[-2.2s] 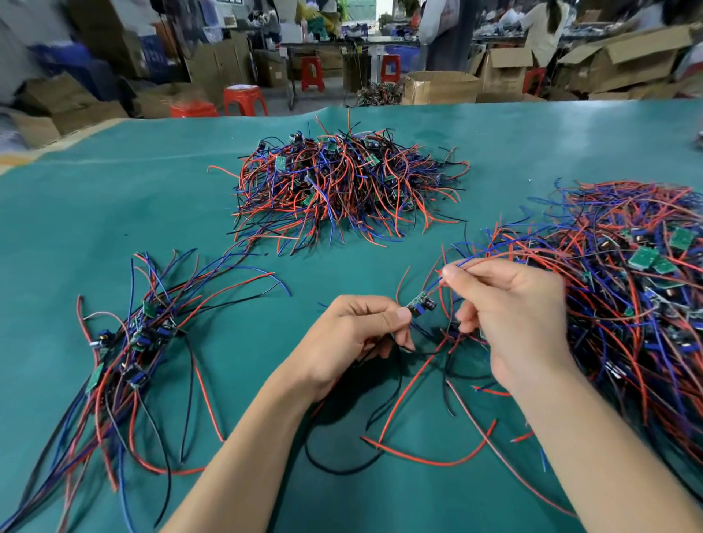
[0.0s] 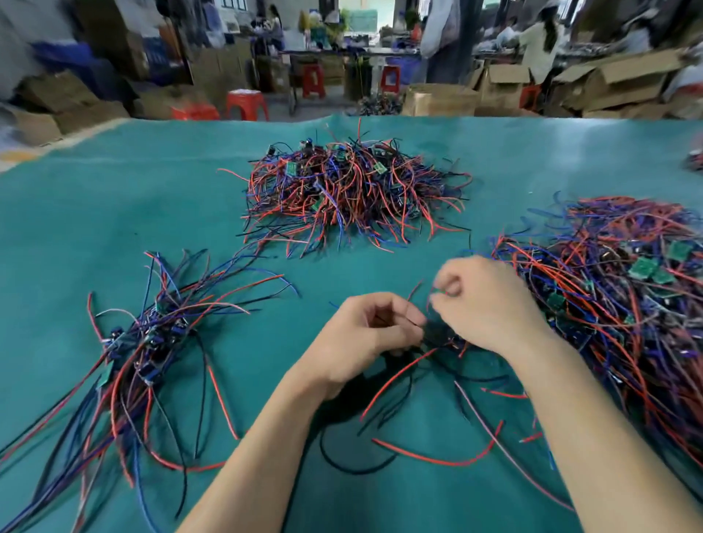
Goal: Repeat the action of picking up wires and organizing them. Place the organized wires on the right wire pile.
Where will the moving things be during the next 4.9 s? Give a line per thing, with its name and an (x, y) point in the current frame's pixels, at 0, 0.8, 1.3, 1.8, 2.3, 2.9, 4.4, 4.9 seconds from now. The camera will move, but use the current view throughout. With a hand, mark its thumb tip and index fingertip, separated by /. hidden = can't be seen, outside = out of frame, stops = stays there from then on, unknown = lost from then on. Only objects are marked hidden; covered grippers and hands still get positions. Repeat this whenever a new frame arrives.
small circuit board with wires: (431, 319) (449, 272) (409, 290) (416, 306) (430, 318) (408, 302) hidden hidden
small circuit board with wires: hidden hidden hidden hidden hidden hidden (318, 206) (350, 266)
left hand: (418, 337)/(422, 326) (367, 288)/(338, 246) (407, 296)/(416, 312) (405, 305)/(419, 324) (418, 313)/(421, 340) (402, 297)/(413, 318) (397, 315)/(412, 308) (340, 263)/(364, 270)
right hand: (431, 292)/(431, 288) (436, 285)/(435, 263) (411, 302)/(405, 278) (414, 292)/(415, 285) (502, 251)/(502, 261) (403, 292)/(404, 300) (331, 224)/(336, 219) (391, 295)/(382, 308)

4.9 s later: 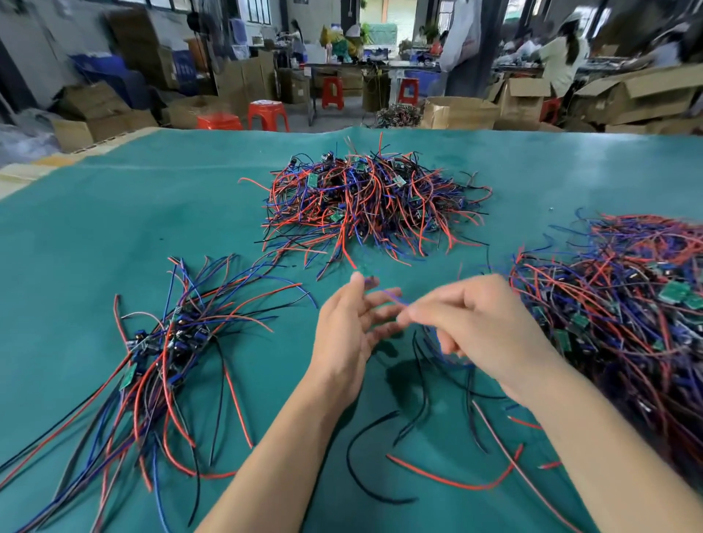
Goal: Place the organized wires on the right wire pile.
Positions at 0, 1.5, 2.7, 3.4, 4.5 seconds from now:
small circuit board with wires: (368, 279) (429, 331) (603, 247) (199, 351) (199, 351)
left hand: (359, 276)/(383, 284) (440, 328)/(441, 356) (434, 339)/(447, 352) (419, 343)/(438, 345) (399, 296)/(416, 307)
right hand: (411, 312)/(401, 324) (520, 270)/(508, 293) (611, 233)/(609, 258) (321, 266)/(331, 268) (435, 348)/(415, 328)

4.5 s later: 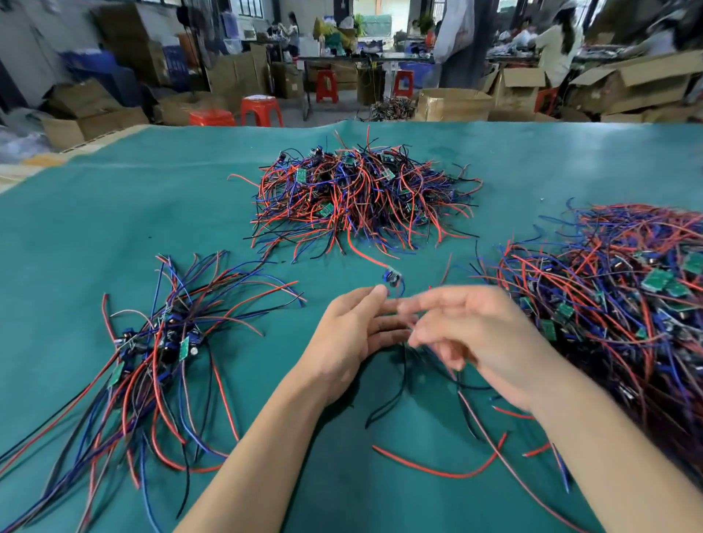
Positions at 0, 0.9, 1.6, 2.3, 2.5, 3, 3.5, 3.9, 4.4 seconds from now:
small circuit board with wires: (392, 277) (425, 319) (406, 300) (500, 264) (560, 246) (264, 219) (115, 374) stops
small circuit board with wires: hidden hidden hidden hidden hidden hidden hidden (362, 220) (370, 286)
left hand: (385, 288)/(402, 299) (425, 330)/(424, 335) (404, 310)/(407, 321) (430, 334)/(436, 354) (433, 343)/(438, 360) (412, 353)/(422, 369) (409, 334)/(418, 345) (391, 310)/(400, 304) (375, 295)/(384, 299)
right hand: (419, 339)/(400, 320) (429, 299)/(429, 310) (491, 264)/(483, 279) (487, 264)/(493, 268) (549, 242)/(556, 256) (260, 200)/(270, 246) (334, 258)/(332, 268) (371, 242)/(360, 241) (402, 384)/(384, 393)

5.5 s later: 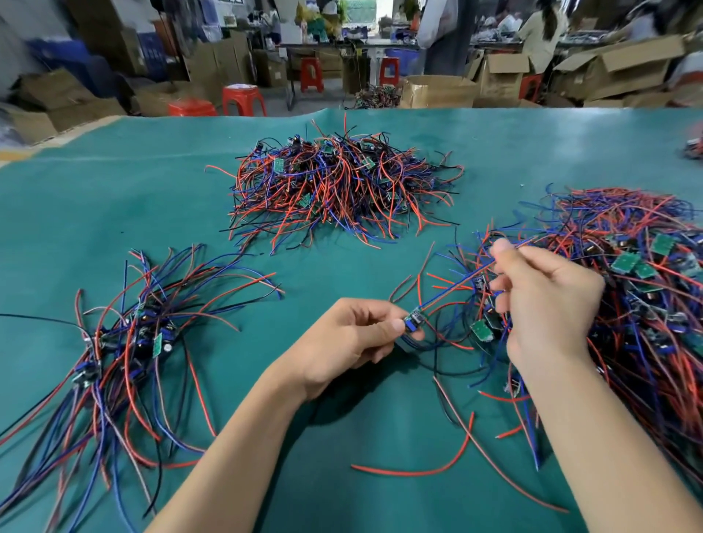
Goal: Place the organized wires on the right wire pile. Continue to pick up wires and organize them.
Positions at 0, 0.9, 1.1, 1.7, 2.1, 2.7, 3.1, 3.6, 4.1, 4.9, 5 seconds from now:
small circuit board with wires: (413, 321) (446, 260) (498, 240) (146, 191) hidden hidden hidden hidden hidden hidden hidden
small circuit board with wires: hidden hidden hidden hidden hidden (332, 218) (365, 265) (414, 273) (398, 273) (421, 299) (426, 298)
left hand: (406, 322)/(416, 337) (401, 312)/(410, 333) (407, 318)/(417, 337) (379, 330)/(388, 312) (390, 319)/(402, 323) (361, 292)/(376, 286) (363, 287)/(375, 286) (384, 310)/(401, 302) (391, 293)/(401, 302) (409, 310)/(418, 333) (410, 312)/(423, 335)
right hand: (499, 242)/(496, 262) (430, 263)/(437, 269) (488, 236)/(491, 249) (128, 170)/(176, 210) (336, 246)/(333, 231) (362, 252)/(375, 266) (352, 368)/(342, 376) (415, 269)/(407, 263) (407, 267)/(400, 265) (507, 228)/(518, 227) (530, 220)/(540, 221)

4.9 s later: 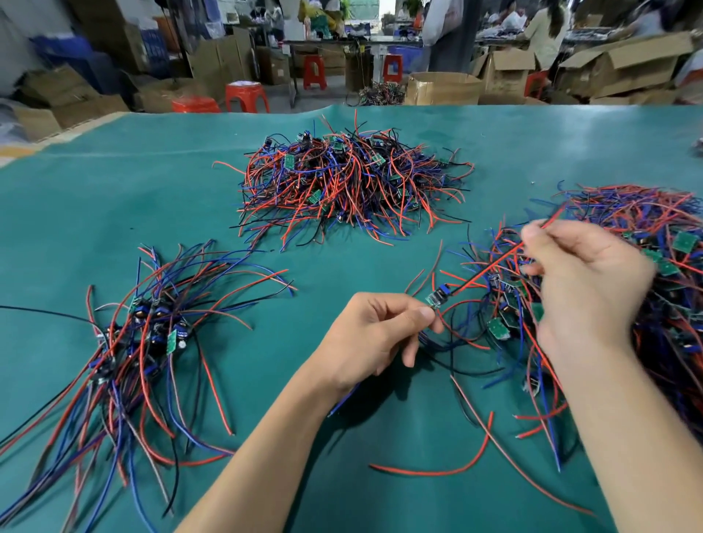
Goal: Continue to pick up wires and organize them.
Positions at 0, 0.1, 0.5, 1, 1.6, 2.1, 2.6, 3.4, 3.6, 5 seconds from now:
small circuit board with wires: (438, 297) (443, 296) (409, 270) (455, 250) (391, 123) (177, 298) stops
small circuit board with wires: hidden hidden hidden hidden hidden hidden hidden (368, 273) (382, 274) (527, 227)
left hand: (426, 308)/(435, 331) (427, 310)/(440, 333) (403, 287)/(423, 301) (419, 305)/(439, 325) (429, 333)/(449, 340) (415, 342)/(421, 329) (406, 347)/(426, 330) (377, 286)/(394, 284) (386, 297)/(404, 296) (386, 281)/(377, 285)
right hand: (527, 225)/(539, 224) (551, 216)/(562, 217) (430, 255)/(426, 273) (444, 246)/(438, 259) (354, 135)/(352, 160) (294, 246)/(304, 245) (355, 243)/(339, 233) (389, 358)/(395, 348) (392, 384)/(395, 370) (548, 207)/(499, 226)

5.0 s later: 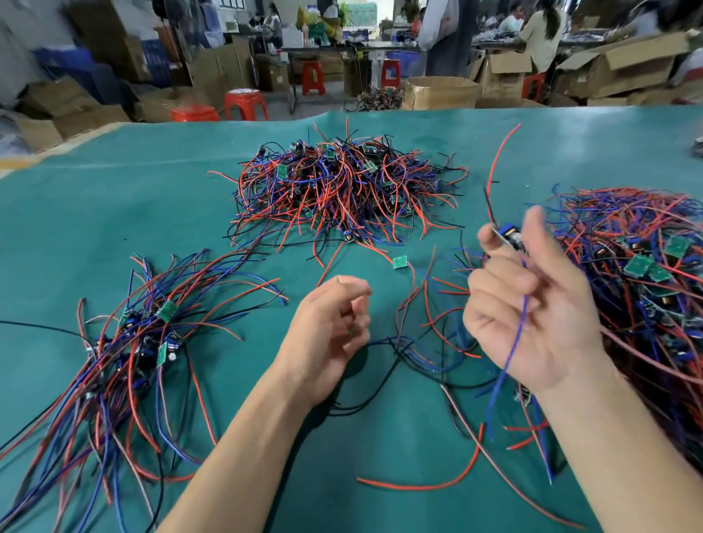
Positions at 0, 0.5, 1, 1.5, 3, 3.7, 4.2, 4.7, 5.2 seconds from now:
small circuit board with wires: (511, 236) (403, 293) (409, 309) (404, 297) (125, 237) (164, 312) stops
small circuit board with wires: (400, 262) (400, 262) (400, 262) (400, 262) hidden (478, 204) (398, 301) (402, 308) (411, 317)
left hand: (374, 291)/(364, 295) (414, 315)/(414, 318) (415, 329)/(423, 340) (406, 315)/(416, 329) (406, 339)/(423, 340) (380, 326)/(395, 315) (397, 303)/(409, 316) (400, 326)/(413, 324) (406, 333)/(414, 330)
right hand: (531, 216)/(484, 235) (407, 278)/(414, 299) (437, 273)/(441, 286) (550, 240)/(540, 246) (191, 154)/(211, 184) (475, 203)/(484, 180) (407, 292)/(400, 271) (418, 282)/(418, 279) (555, 239)/(557, 232)

